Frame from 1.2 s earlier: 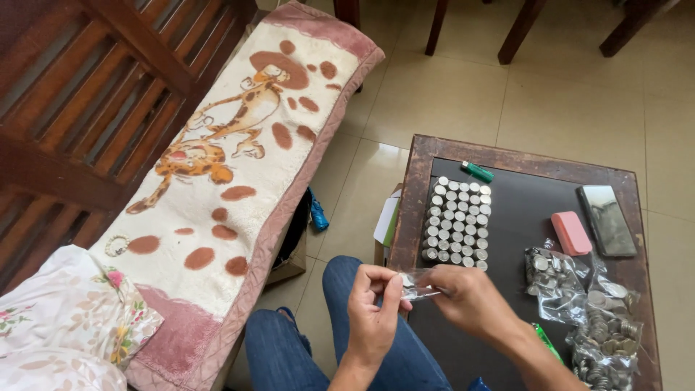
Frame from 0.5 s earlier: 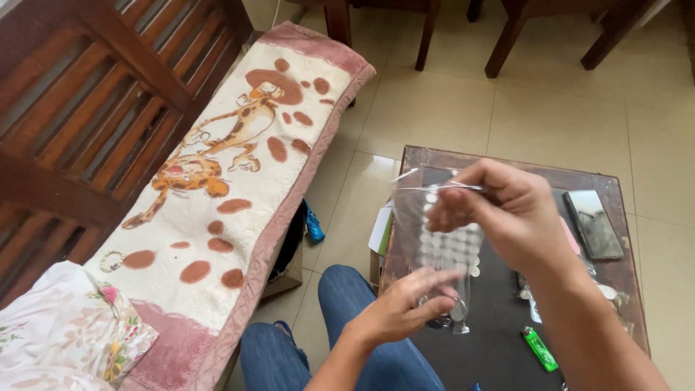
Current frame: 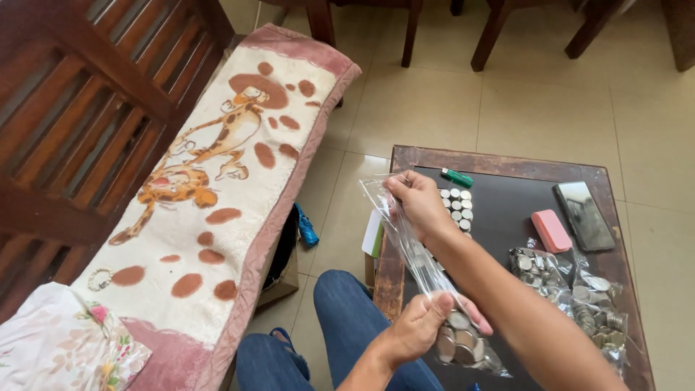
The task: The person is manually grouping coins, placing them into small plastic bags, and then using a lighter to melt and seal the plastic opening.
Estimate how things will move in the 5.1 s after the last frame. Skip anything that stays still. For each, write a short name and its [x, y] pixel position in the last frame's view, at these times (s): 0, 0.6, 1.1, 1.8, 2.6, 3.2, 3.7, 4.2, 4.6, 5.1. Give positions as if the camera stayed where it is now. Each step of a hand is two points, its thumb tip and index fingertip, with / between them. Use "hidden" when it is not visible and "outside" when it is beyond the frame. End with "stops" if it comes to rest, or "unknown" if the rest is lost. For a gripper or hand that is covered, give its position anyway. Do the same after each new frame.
small clear plastic bag of coins: [451, 320] [429, 297] [404, 339] [513, 338] [421, 280] [403, 310] [407, 300] [411, 296] [414, 301] [414, 303]
left hand: [452, 293]/[485, 327] [413, 269]/[418, 287] [408, 296]/[407, 319] [490, 310]/[492, 306] [419, 274]/[426, 269] [397, 304]/[402, 305] [399, 295]/[400, 292] [408, 299]/[408, 302] [413, 302]/[413, 305] [411, 308]/[417, 303]
right hand: [387, 179]/[393, 189] [439, 175]/[439, 177] [401, 330]/[402, 299] [437, 322]/[444, 326] [439, 266]/[437, 282] [410, 326]/[405, 312] [403, 305]/[405, 302] [411, 303]/[413, 304] [414, 304]/[415, 304] [415, 307]/[413, 306]

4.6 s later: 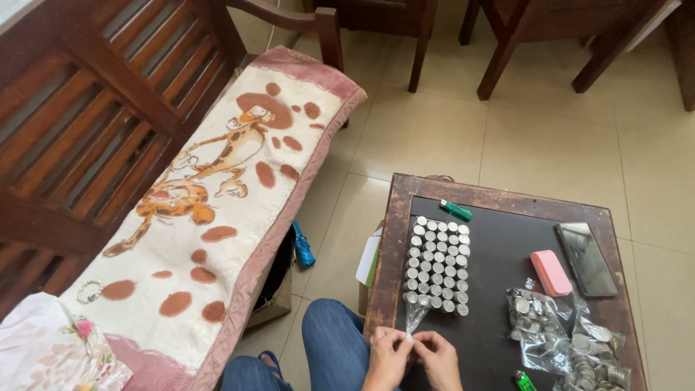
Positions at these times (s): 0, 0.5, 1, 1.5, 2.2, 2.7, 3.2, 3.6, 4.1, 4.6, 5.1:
small clear plastic bag of coins: [410, 337] [411, 339] [407, 333] [403, 331] [400, 335] [406, 331] [410, 324] [432, 362] [437, 360] [432, 358] [418, 352]
left hand: [410, 338]/[409, 341] [408, 345]/[414, 340] [397, 329]/[401, 331] [400, 334]/[397, 339] [401, 326]/[398, 334] [397, 319]/[392, 332] [401, 308]/[409, 312] [434, 332]/[435, 330] [434, 329]/[432, 343] [426, 319]/[420, 334] [415, 312]/[412, 327]
right hand: [410, 340]/[412, 340] [412, 343]/[409, 342] [410, 341]/[409, 341] [400, 342]/[411, 348] [401, 339]/[409, 350] [416, 330]/[410, 330] [412, 310]/[405, 317] [421, 302]/[429, 326] [421, 280]/[416, 294] [410, 267]/[411, 271] [409, 249]/[410, 249]

